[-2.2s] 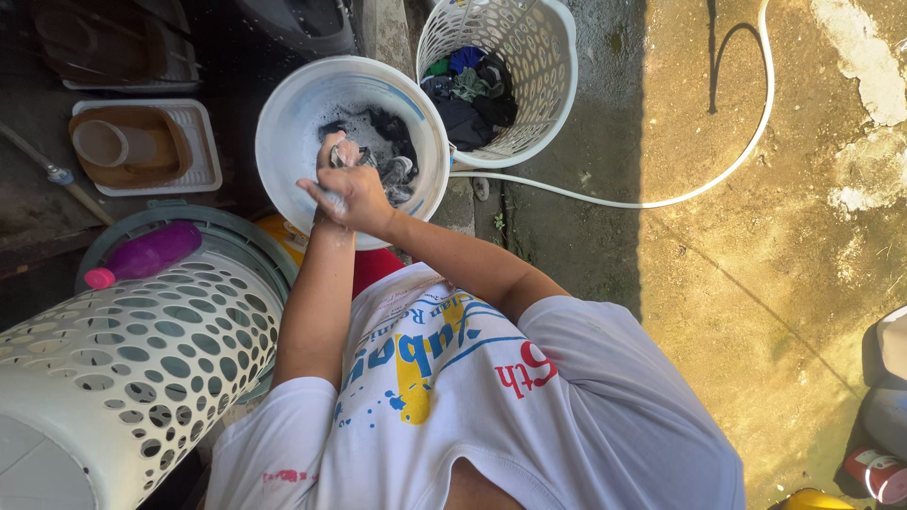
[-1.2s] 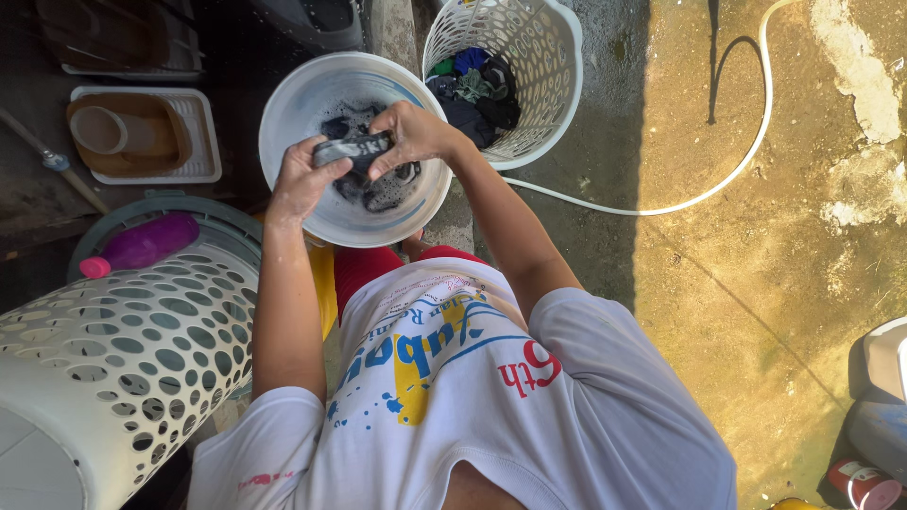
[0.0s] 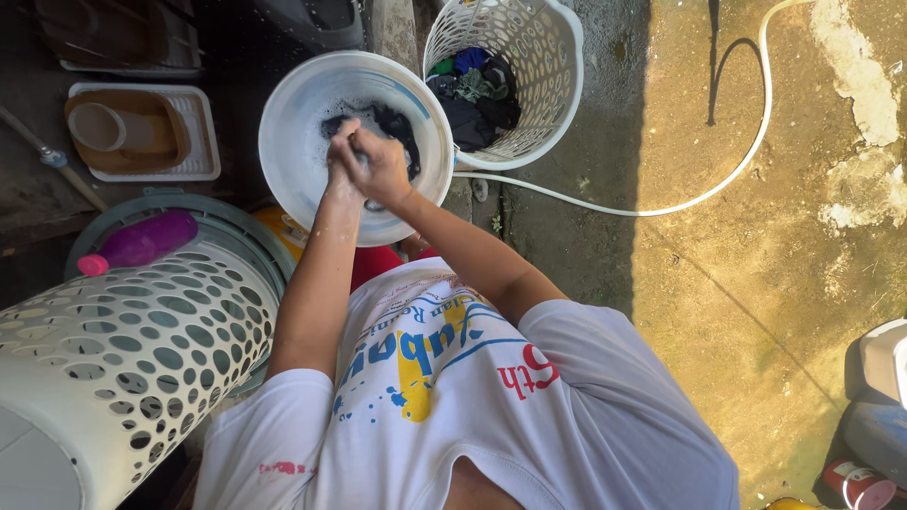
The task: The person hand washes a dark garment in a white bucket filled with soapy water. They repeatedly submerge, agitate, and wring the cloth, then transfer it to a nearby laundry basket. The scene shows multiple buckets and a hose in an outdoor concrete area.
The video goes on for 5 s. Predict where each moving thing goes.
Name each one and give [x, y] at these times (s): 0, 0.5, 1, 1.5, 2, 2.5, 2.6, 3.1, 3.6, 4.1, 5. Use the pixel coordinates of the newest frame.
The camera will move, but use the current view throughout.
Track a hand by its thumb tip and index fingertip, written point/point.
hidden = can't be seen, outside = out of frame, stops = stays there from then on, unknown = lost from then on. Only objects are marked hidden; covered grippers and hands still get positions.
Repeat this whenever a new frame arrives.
dark garment with gray waistband: [363, 159] [352, 145] [359, 149] [363, 147] [357, 138] [350, 149] [343, 146] [361, 166] [359, 159] [347, 144] [351, 159]
left hand: [359, 128]/[370, 130] [354, 144]/[343, 151] [334, 124]/[350, 128] [335, 134]/[354, 135] [375, 159]/[347, 120] [293, 108]/[326, 112] [302, 103]/[332, 112] [329, 133]/[349, 130] [329, 134]/[340, 123] [364, 171]/[341, 129] [330, 124]/[348, 131]
right hand: [339, 141]/[357, 147] [367, 174]/[378, 147] [328, 115]/[348, 130] [337, 122]/[357, 136] [355, 113]/[373, 118] [327, 151]/[332, 153] [309, 150]/[337, 155] [328, 144]/[332, 148] [326, 146]/[336, 147] [357, 147]/[380, 149] [334, 157]/[331, 150]

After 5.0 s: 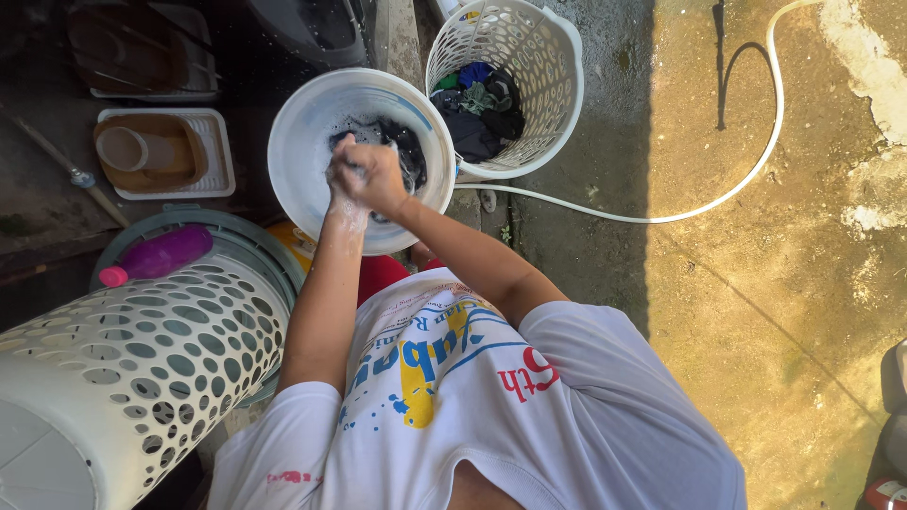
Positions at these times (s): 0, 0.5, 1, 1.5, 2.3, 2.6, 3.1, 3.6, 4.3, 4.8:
dark garment with gray waistband: [361, 170] [363, 166] [360, 164] [355, 155] [365, 168] [347, 158] [353, 157] [356, 169] [340, 155] [369, 146]
left hand: [342, 138]/[359, 144] [352, 132]/[346, 158] [369, 175]/[367, 158] [323, 125]/[351, 131] [374, 176]/[357, 150] [277, 145]/[286, 138] [332, 134]/[350, 133] [338, 143]/[346, 135] [289, 137]/[311, 133] [350, 143]/[371, 132]
right hand: [345, 168]/[341, 161] [331, 190]/[343, 190] [347, 147]/[376, 162] [314, 158]/[334, 168] [334, 171]/[361, 154] [377, 145]/[388, 128] [331, 158]/[347, 155] [315, 187]/[341, 192] [370, 170]/[376, 159] [344, 139]/[357, 139]

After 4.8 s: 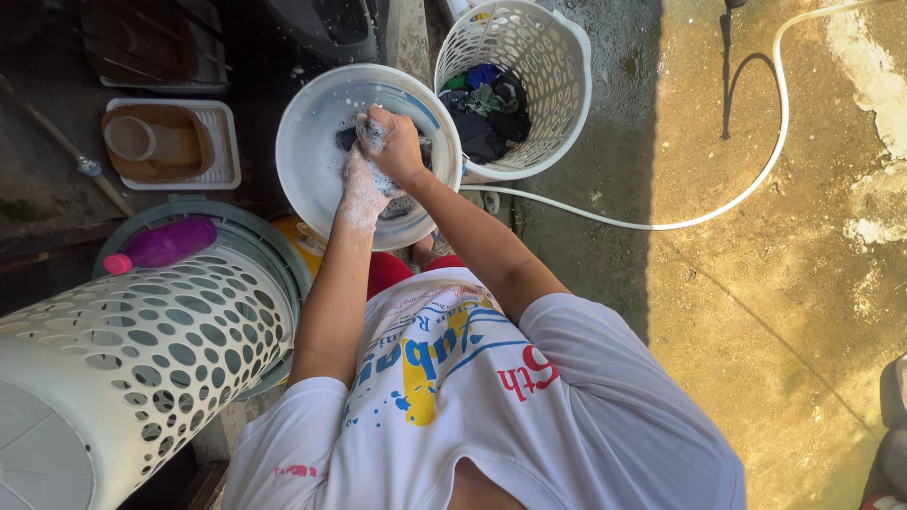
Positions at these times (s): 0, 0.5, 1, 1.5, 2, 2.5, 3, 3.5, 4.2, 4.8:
dark garment with gray waistband: [371, 146] [360, 166] [357, 171] [345, 159] [364, 155] [343, 158] [375, 161] [369, 165] [389, 173] [359, 151]
left hand: [353, 143]/[374, 132] [356, 152]/[364, 136] [361, 190]/[326, 141] [309, 122]/[324, 111] [344, 138]/[358, 140] [294, 133]/[322, 129] [353, 143]/[369, 143] [352, 153]/[374, 149] [368, 137]/[401, 149] [329, 120]/[342, 130]
right hand: [347, 139]/[360, 139] [323, 180]/[339, 184] [337, 163]/[358, 166] [309, 163]/[324, 167] [335, 157]/[349, 160] [370, 189]/[371, 154] [356, 156]/[354, 157] [345, 174]/[347, 176] [382, 135]/[381, 115] [363, 106]/[355, 138]

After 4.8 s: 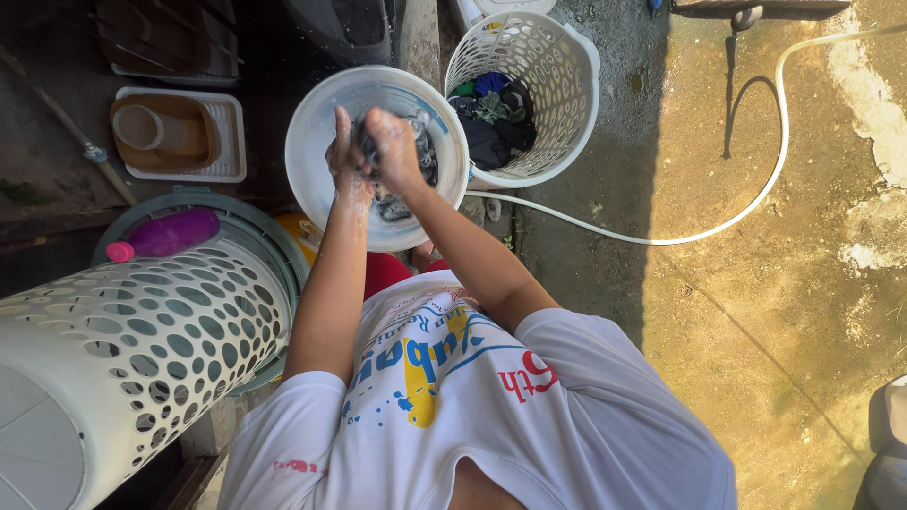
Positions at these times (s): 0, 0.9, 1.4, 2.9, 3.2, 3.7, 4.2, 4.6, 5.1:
dark garment with gray waistband: [370, 150] [375, 154] [376, 146] [376, 169] [373, 147] [376, 168] [373, 173] [385, 184] [387, 167]
left hand: [342, 118]/[353, 129] [374, 158]/[368, 153] [384, 144]/[385, 143] [362, 151]/[375, 163] [398, 173]/[380, 180] [338, 132]/[361, 128] [355, 150]/[381, 145] [349, 142]/[380, 157] [379, 127]/[393, 132]
right hand: [379, 106]/[368, 137] [393, 161]/[410, 157] [357, 142]/[370, 134] [363, 137]/[368, 137] [356, 147]/[364, 114] [336, 166]/[346, 180] [359, 158]/[365, 167] [393, 155]/[408, 155] [411, 172]/[410, 163]

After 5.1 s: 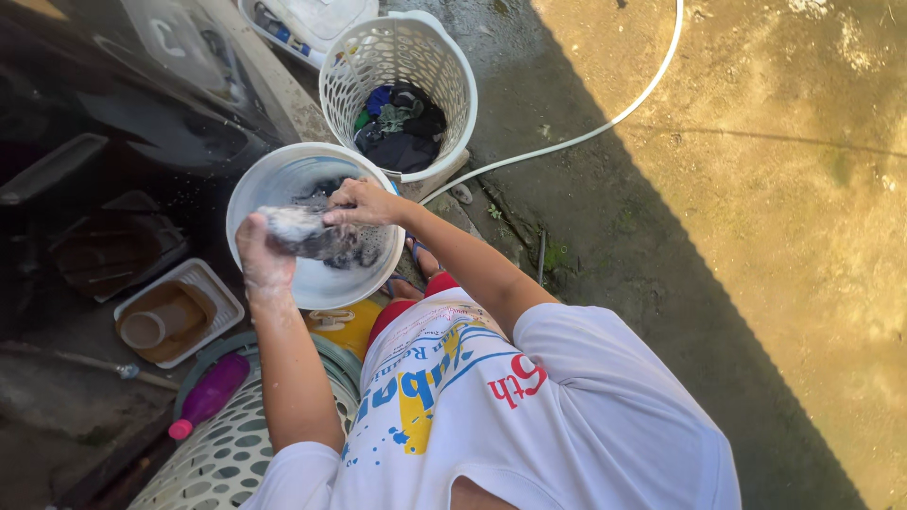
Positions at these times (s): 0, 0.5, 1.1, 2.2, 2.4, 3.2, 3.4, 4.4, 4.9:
dark garment with gray waistband: [305, 231] [315, 180] [313, 198] [306, 200] [300, 204] [316, 205] [316, 216] [309, 214] [317, 198]
left hand: [266, 209]/[285, 200] [297, 183]/[319, 175] [280, 190]/[302, 173] [327, 205]/[328, 209] [245, 200]/[263, 195] [298, 202]/[321, 190] [296, 205]/[321, 190] [254, 201]/[282, 199] [304, 197]/[320, 187]
right hand: [328, 220]/[328, 209] [297, 182]/[302, 184] [283, 214]/[285, 208] [295, 199]/[302, 183] [324, 196]/[333, 190] [290, 206]/[300, 206] [291, 226]/[305, 227] [339, 229]/[324, 196] [302, 197]/[304, 191]

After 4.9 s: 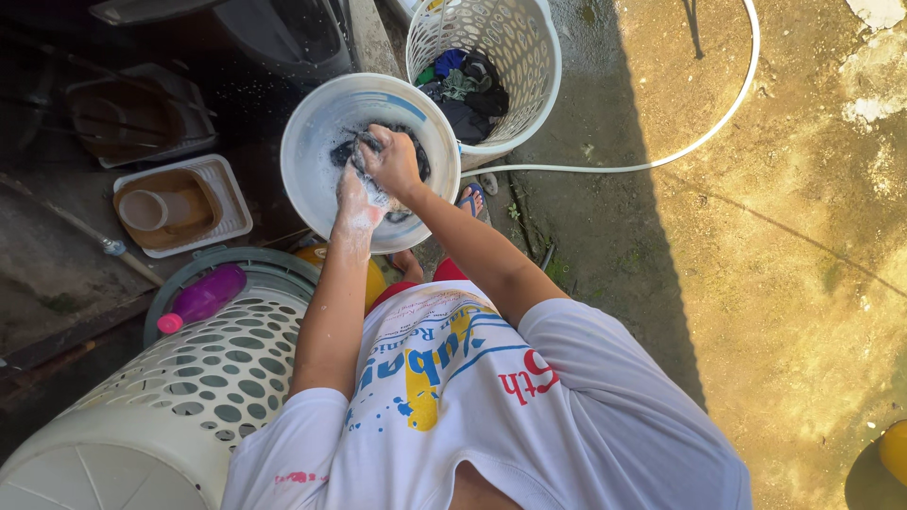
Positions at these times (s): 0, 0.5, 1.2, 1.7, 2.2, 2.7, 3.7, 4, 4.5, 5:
dark garment with gray waistband: [366, 163] [384, 171] [362, 162] [363, 171] [377, 163] [357, 171] [376, 179] [361, 170] [349, 171] [371, 173]
left hand: [350, 157]/[369, 152] [378, 147]/[395, 148] [350, 154]/[370, 150] [366, 157]/[379, 154] [379, 174]/[377, 160] [342, 145]/[359, 149] [378, 167]/[375, 161] [336, 159]/[337, 175] [315, 154]/[342, 139] [355, 157]/[367, 161]
right hand: [355, 159]/[358, 154] [397, 154]/[377, 133] [341, 165]/[344, 161] [351, 172]/[357, 165] [380, 170]/[394, 166] [333, 156]/[346, 169] [369, 142]/[394, 158] [378, 186]/[384, 157] [326, 163]/[329, 153] [365, 136]/[377, 139]

